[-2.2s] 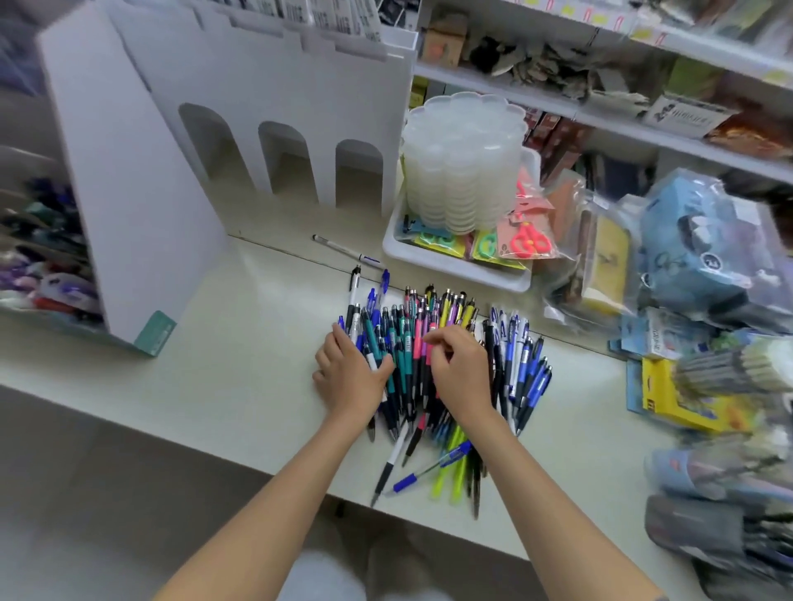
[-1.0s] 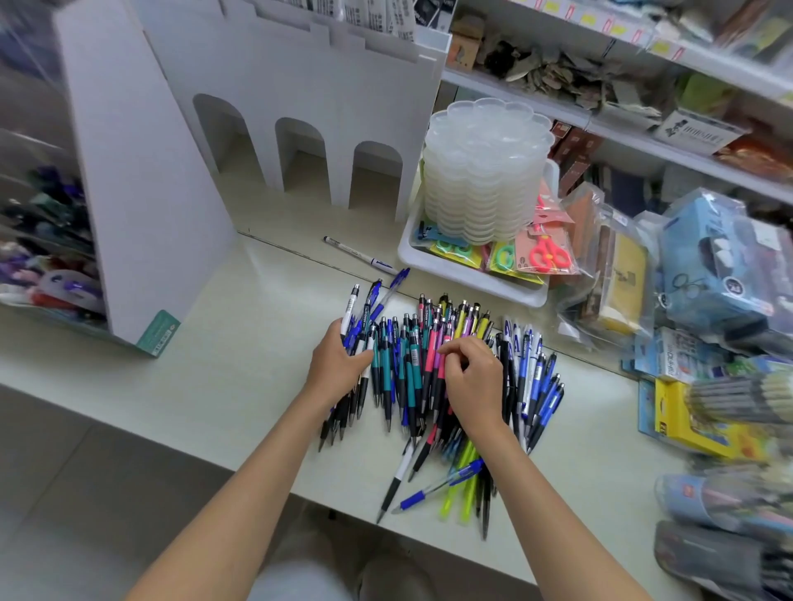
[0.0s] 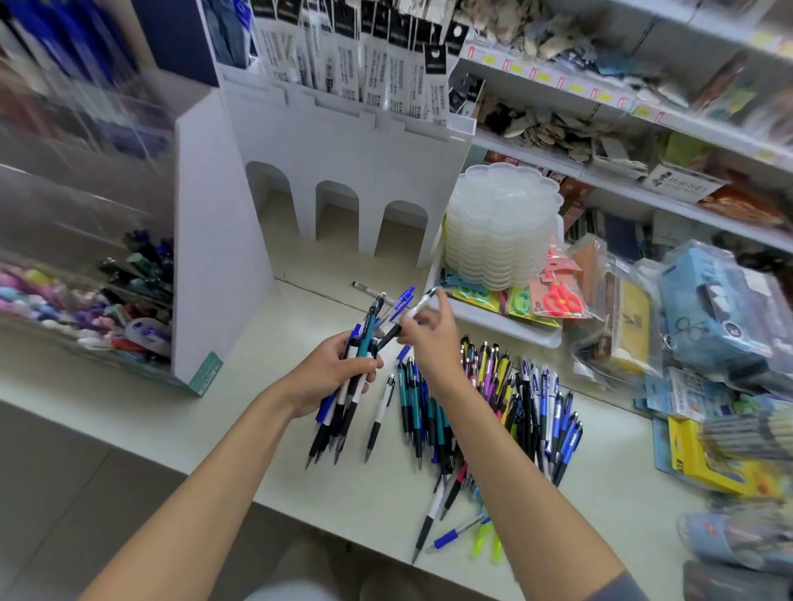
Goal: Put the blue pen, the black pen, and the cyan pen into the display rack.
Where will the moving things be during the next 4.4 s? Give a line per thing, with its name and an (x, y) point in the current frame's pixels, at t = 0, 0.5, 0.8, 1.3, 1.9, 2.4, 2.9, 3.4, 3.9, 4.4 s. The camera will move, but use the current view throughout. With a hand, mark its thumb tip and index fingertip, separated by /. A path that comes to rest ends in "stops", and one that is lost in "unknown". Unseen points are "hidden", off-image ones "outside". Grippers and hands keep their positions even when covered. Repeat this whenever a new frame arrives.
bunch of assorted pens: (349, 378) (367, 322) (372, 269) (426, 266) (405, 295) (245, 273) outside outside outside outside
left hand: (379, 365)/(383, 339) (390, 290)/(384, 288) (394, 253)/(373, 237) (455, 287)/(440, 266) (437, 327)/(432, 301) (248, 238)/(276, 233) (11, 78)/(18, 71) outside outside outside
right hand: (406, 316)/(442, 288) (378, 322)/(376, 290) (462, 314)/(435, 314) (435, 291)/(413, 279) (388, 216)/(401, 212) (258, 255)/(267, 245) (98, 128)/(110, 123) outside outside outside

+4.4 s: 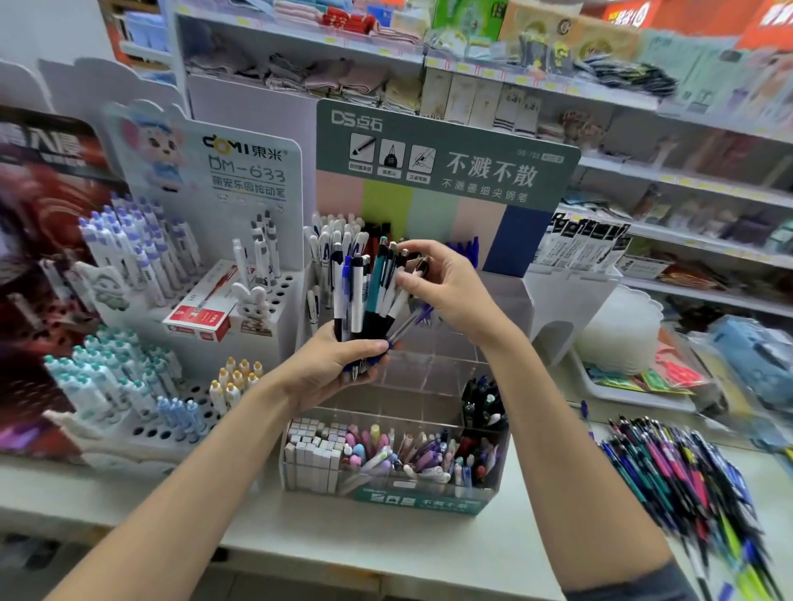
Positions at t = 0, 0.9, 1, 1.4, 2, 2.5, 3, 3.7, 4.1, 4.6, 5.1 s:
bunch of assorted pens: (365, 307) (340, 281) (338, 277) (337, 273) (362, 270) (388, 266) (389, 257) (388, 260) (396, 259) (395, 264) (385, 272)
black and white pen: (404, 297) (435, 232) (432, 241) (410, 279) hidden hidden hidden hidden hidden hidden hidden
pair of blue pens: hidden hidden hidden hidden hidden hidden (422, 244) (490, 217) (496, 252) (471, 281) (478, 269)
left hand: (387, 351)/(394, 336) (368, 313)/(372, 295) (366, 311)/(371, 290) (368, 305)/(370, 287) (393, 292)/(397, 296) (414, 301)/(409, 296) (415, 284)/(413, 286) (410, 285)/(407, 294) (418, 277)/(422, 288) (415, 283)/(425, 281) (408, 296)/(413, 305)
right hand: (398, 277)/(397, 252) (441, 205)/(437, 182) (435, 220)/(430, 201) (431, 262)/(410, 234) (399, 239)/(403, 215) (392, 240)/(391, 212) (423, 222)/(425, 205) (522, 194)/(527, 184) (503, 233)/(504, 215) (487, 254)/(494, 227) (398, 246)/(402, 206)

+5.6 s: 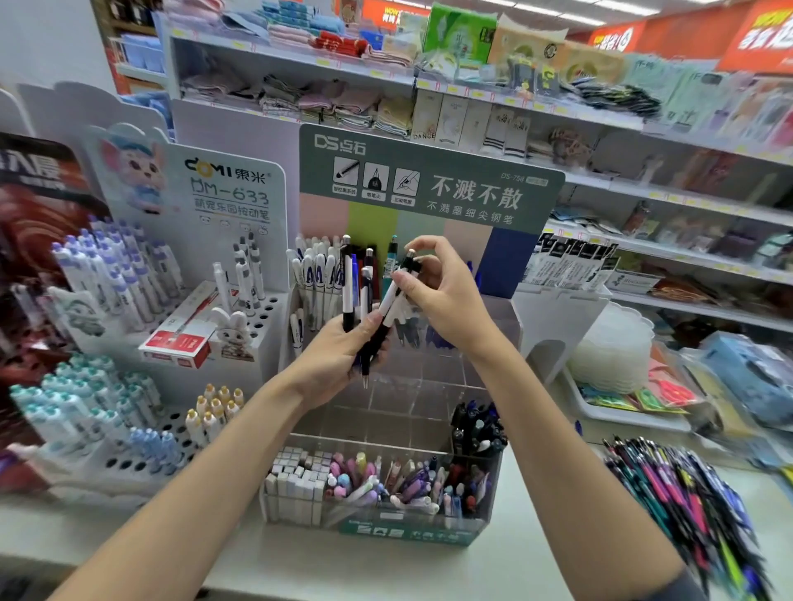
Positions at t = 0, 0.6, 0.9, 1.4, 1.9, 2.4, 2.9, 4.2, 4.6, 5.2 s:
bunch of assorted pens: (363, 301) (345, 292) (341, 290) (341, 292) (352, 288) (374, 277) (370, 258) (358, 263) (370, 268) hidden
black and white pens: (389, 307) (424, 269) (421, 254) (402, 305) hidden hidden hidden hidden hidden hidden
black and white pens: hidden hidden hidden hidden hidden (391, 290) (395, 279) (406, 296) (405, 305) hidden
blue pen: hidden hidden hidden hidden hidden hidden hidden (364, 262) (377, 273) (478, 287)
cyan pen: hidden hidden hidden hidden hidden hidden hidden (350, 251) (367, 256) (403, 281)
left hand: (382, 312)/(397, 327) (368, 307)/(377, 307) (366, 308)/(374, 306) (366, 310)/(374, 307) (379, 305)/(383, 310) (384, 281)/(393, 301) (380, 270)/(397, 290) (363, 277)/(372, 289) (373, 287)/(391, 289) (399, 313)/(414, 303)
right hand: (394, 274)/(403, 255) (430, 233)/(432, 202) (429, 215)/(435, 190) (404, 272)/(403, 257) (362, 262)/(368, 218) (400, 254)/(403, 227) (399, 246)/(407, 223) (407, 291)/(420, 262) (397, 252)/(407, 216) (486, 271)/(498, 245)

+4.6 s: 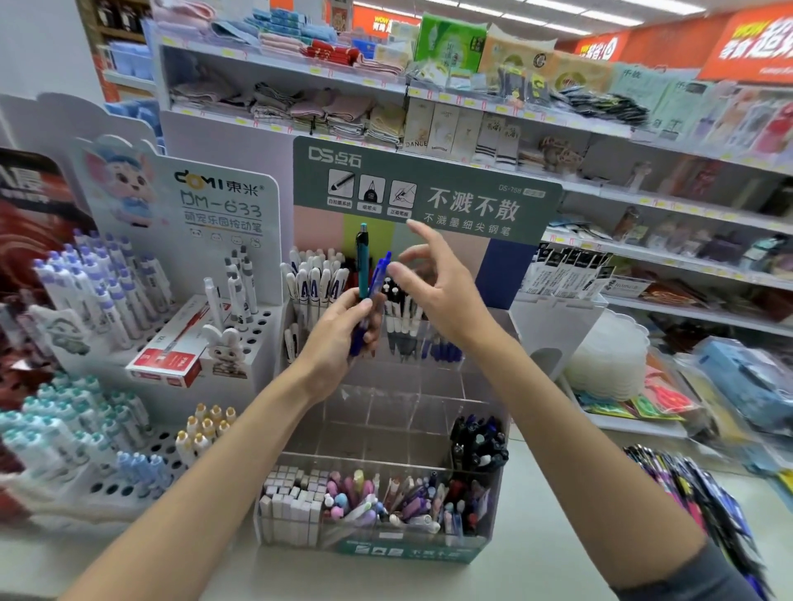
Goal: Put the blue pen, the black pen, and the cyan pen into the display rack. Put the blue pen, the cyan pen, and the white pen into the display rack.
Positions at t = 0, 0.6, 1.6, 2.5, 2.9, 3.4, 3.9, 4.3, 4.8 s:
blue pen: (374, 288) (477, 300) (465, 316) hidden hidden hidden hidden hidden hidden
cyan pen: (363, 270) (401, 295) (481, 299) (486, 327) stops
left hand: (370, 302)/(388, 303) (396, 327)/(412, 316) (456, 342)/(463, 336) (479, 361)/(492, 366) (620, 480)/(633, 490) (639, 510)/(576, 503) (644, 516)/(586, 497) (640, 514)/(592, 499) (637, 509)/(609, 498)
right hand: (394, 267)/(403, 229) (484, 283)/(496, 257) (491, 284)/(496, 260) (585, 354)/(580, 340) (709, 499)/(693, 483) (708, 513)/(690, 501) (695, 517)/(679, 494) (690, 521)/(672, 499) (691, 526)/(671, 505)

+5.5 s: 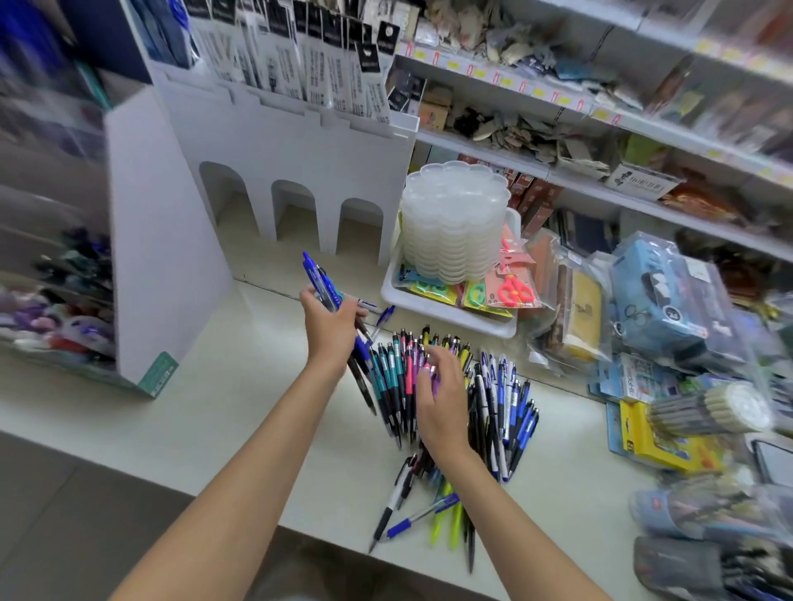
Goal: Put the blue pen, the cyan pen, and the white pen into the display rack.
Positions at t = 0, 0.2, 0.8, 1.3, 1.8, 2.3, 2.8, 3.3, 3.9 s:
bunch of blue, cyan and white pens: (339, 320) (351, 280) (347, 292) (172, 268) outside outside outside outside outside
bunch of blue pens: hidden hidden hidden hidden hidden outside outside outside (14, 61)
left hand: (348, 302)/(328, 289) (366, 265)/(343, 248) (387, 316)/(389, 315) (229, 318)/(243, 315) outside outside outside outside outside
right hand: (425, 367)/(420, 349) (426, 333)/(390, 332) (358, 253)/(400, 211) (162, 217)/(130, 138) outside outside outside outside (2, 41)/outside

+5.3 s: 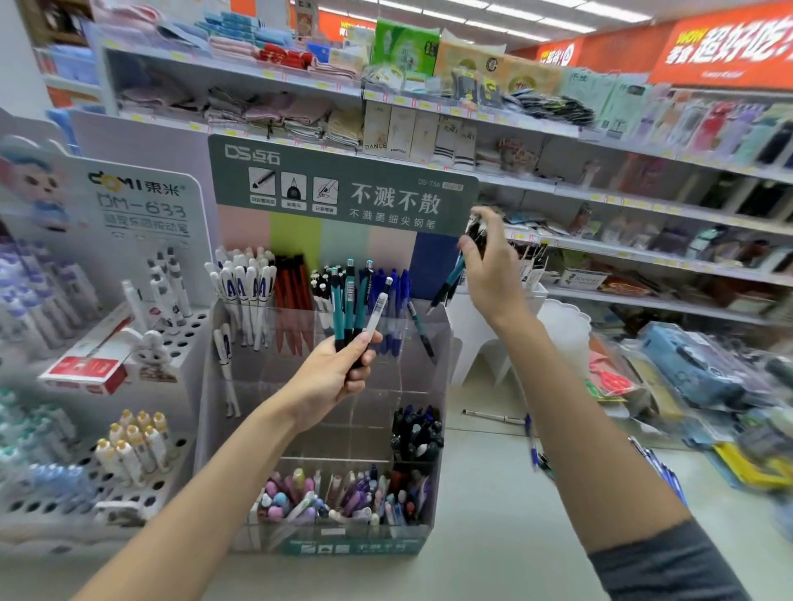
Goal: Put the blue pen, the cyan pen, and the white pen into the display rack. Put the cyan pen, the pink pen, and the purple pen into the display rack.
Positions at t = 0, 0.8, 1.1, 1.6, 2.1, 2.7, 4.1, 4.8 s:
bunch of blue, cyan and white pens: (357, 310) (391, 294) (412, 300) hidden hidden hidden hidden hidden
cyan pens: (456, 266) (429, 337) (429, 337) (429, 337) (429, 337) (429, 337) hidden hidden
bunch of cyan pens: hidden hidden (414, 294) (452, 287) (434, 303) (424, 312) (414, 303) (414, 303)
white pen: (375, 316) hidden hidden (368, 295) (374, 307) (375, 305) (342, 302) hidden
left hand: (369, 336)/(381, 345) (407, 314)/(412, 301) (424, 319)/(421, 300) (369, 316)/(384, 316) (374, 324)/(386, 322) (374, 321)/(388, 319) (305, 338)/(320, 340) (599, 522)/(613, 526)
right hand: (465, 240)/(472, 213) (375, 280)/(405, 227) (394, 281)/(409, 252) (447, 265)/(458, 252) (433, 280)/(434, 281) (427, 304)/(437, 276) (401, 278)/(403, 246) (689, 515)/(671, 501)

